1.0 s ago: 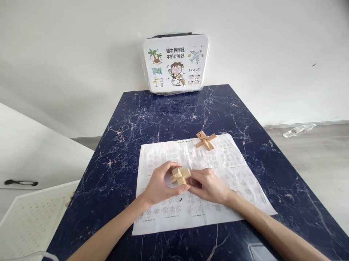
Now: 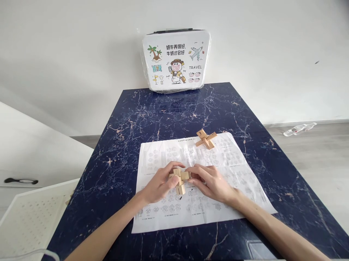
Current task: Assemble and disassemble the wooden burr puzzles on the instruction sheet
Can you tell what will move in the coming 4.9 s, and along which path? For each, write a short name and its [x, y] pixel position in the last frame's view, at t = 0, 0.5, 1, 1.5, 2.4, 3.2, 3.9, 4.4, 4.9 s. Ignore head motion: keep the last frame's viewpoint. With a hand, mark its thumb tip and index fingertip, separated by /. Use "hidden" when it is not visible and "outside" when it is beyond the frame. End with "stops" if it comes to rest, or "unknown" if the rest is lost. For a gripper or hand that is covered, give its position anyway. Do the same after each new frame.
light wooden block burr puzzle: [179, 179] [179, 181] [179, 176] [173, 162] [179, 167] [180, 170] [170, 171] [177, 168] [175, 171]
left hand: [180, 175]/[186, 170] [182, 181]/[187, 166] [174, 164]/[183, 171] [172, 161]/[177, 160] [179, 173]/[184, 160] [184, 180]/[169, 147] [176, 170]/[173, 157] [180, 179]/[176, 164] [183, 176]/[182, 164]
right hand: [190, 180]/[185, 174] [187, 183]/[183, 174] [188, 178]/[184, 172] [192, 165]/[196, 169] [189, 173]/[186, 168] [188, 176]/[192, 173] [195, 161]/[198, 163] [189, 169]/[188, 169] [188, 173]/[183, 173]

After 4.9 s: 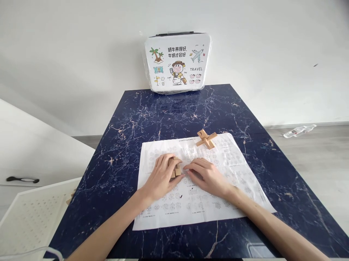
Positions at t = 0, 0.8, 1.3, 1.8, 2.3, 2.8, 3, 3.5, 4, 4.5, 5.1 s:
light wooden block burr puzzle: [176, 170] [147, 151] [143, 152] stops
wooden cross puzzle slat with notch, marked 2: [206, 139] [206, 139] [206, 139] [207, 139] [207, 140] [185, 165] [185, 166] [183, 168] [183, 172] stops
left hand: [184, 175]/[183, 163] [157, 149]/[149, 141] [176, 170]/[177, 168] [175, 169]/[176, 167] [175, 169]/[176, 167] [178, 171]/[175, 155] [179, 173]/[178, 153] [177, 172]/[179, 158] [185, 192]/[180, 150] [189, 192]/[188, 157] [190, 190]/[186, 155]
right hand: [189, 172]/[183, 172] [189, 171]/[185, 174] [196, 156]/[193, 165] [209, 143]/[202, 150] [208, 145]/[204, 152] [189, 173]/[196, 181] [190, 175]/[195, 183] [187, 178]/[193, 184] [187, 178]/[185, 180] [187, 173]/[196, 180] [188, 167]/[202, 177]

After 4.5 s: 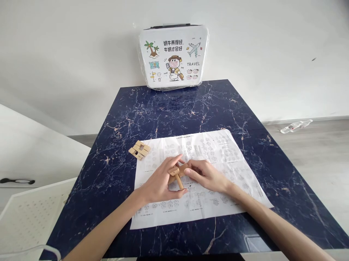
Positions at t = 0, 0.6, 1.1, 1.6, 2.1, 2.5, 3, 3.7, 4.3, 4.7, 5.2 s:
wooden cross puzzle slat with notch, marked 2: [178, 173] [179, 172] [178, 173] [178, 170] [178, 172] [181, 167] [179, 165] [180, 159] [186, 151] [181, 160] [181, 164]
wooden cross puzzle slat with notch, red mark: hidden hidden hidden hidden hidden hidden hidden [183, 177] [167, 162] [170, 164] [171, 162]
wooden cross puzzle slat with slot, marked 1: hidden hidden hidden hidden hidden hidden hidden [185, 160] [191, 152] [186, 160] [185, 163]
left hand: [187, 191]/[184, 155] [187, 188]/[183, 153] [188, 191]/[183, 154] [187, 189]/[179, 150] [188, 186]/[182, 151] [181, 176]/[186, 165] [181, 174]/[183, 171] [184, 179]/[181, 179] [166, 156]/[165, 157] [169, 159]/[167, 156] [173, 162]/[169, 176]
right hand: [184, 171]/[193, 178] [185, 166]/[199, 174] [184, 170]/[198, 176] [182, 174]/[189, 173] [187, 163]/[184, 164] [187, 159]/[187, 163] [187, 162]/[188, 166] [192, 156]/[194, 161] [199, 148]/[200, 154] [194, 154]/[195, 159] [192, 158]/[192, 161]

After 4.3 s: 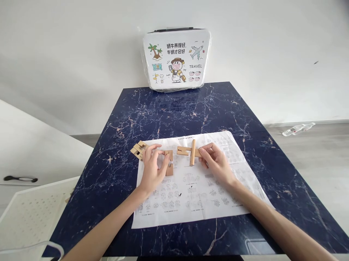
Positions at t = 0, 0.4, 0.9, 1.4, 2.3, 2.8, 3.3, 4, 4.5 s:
wooden cross puzzle slat with notch, marked 2: [188, 152] [183, 160] [183, 164] [185, 168] [187, 166] [189, 163] [188, 168] [186, 173] [185, 171]
wooden cross puzzle slat with slot, marked 1: [193, 152] [188, 160] [187, 163] [189, 169] [200, 165] [203, 161] [200, 171] [199, 178] [196, 177]
left hand: [168, 156]/[167, 157] [171, 159]/[169, 157] [175, 162]/[171, 175] [178, 167]/[173, 177] [174, 164]/[170, 176] [174, 162]/[175, 164] [176, 164]/[178, 165] [178, 169]/[182, 169] [176, 167]/[177, 167]
right hand: [201, 149]/[202, 155] [196, 155]/[197, 160] [194, 158]/[194, 162] [186, 173]/[185, 166] [196, 164]/[199, 162] [202, 161]/[196, 158] [203, 170]/[197, 168] [201, 180]/[198, 175] [198, 177]/[196, 175]

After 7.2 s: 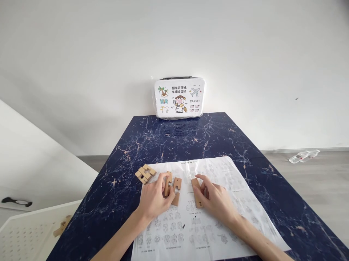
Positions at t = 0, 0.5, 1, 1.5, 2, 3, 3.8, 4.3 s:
wooden cross puzzle slat with notch, marked 2: [167, 184] [169, 187] [176, 193] [176, 197] [155, 193] [144, 198] stops
wooden cross puzzle slat with notch, red mark: [176, 191] [176, 191] [178, 192] hidden hidden [137, 211] stops
wooden cross puzzle slat with slot, marked 1: [197, 193] [190, 198] [185, 194] [180, 197] [183, 196] hidden hidden hidden
left hand: [172, 188]/[169, 179] [176, 188]/[174, 177] [183, 204]/[183, 178] [180, 207]/[189, 185] [178, 198]/[188, 191] [171, 192]/[168, 202] [184, 201]/[184, 193] [179, 218]/[182, 187]
right hand: [196, 187]/[195, 179] [190, 201]/[186, 188] [187, 211]/[183, 192] [193, 203]/[185, 190] [193, 201]/[185, 190] [193, 201]/[186, 193] stops

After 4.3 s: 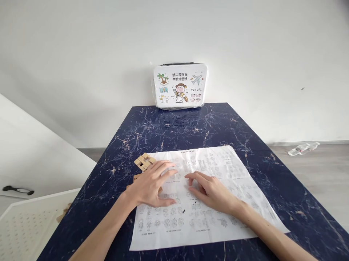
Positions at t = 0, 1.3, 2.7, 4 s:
light wooden block burr puzzle: [145, 162] [147, 161] [143, 158] [185, 194]
left hand: [177, 203]/[181, 174] [161, 164]/[157, 155] [151, 158]/[144, 150] [198, 212]/[195, 181]
right hand: [192, 187]/[185, 180] [192, 187]/[186, 183] [192, 185]/[185, 182] [192, 174]/[190, 176]

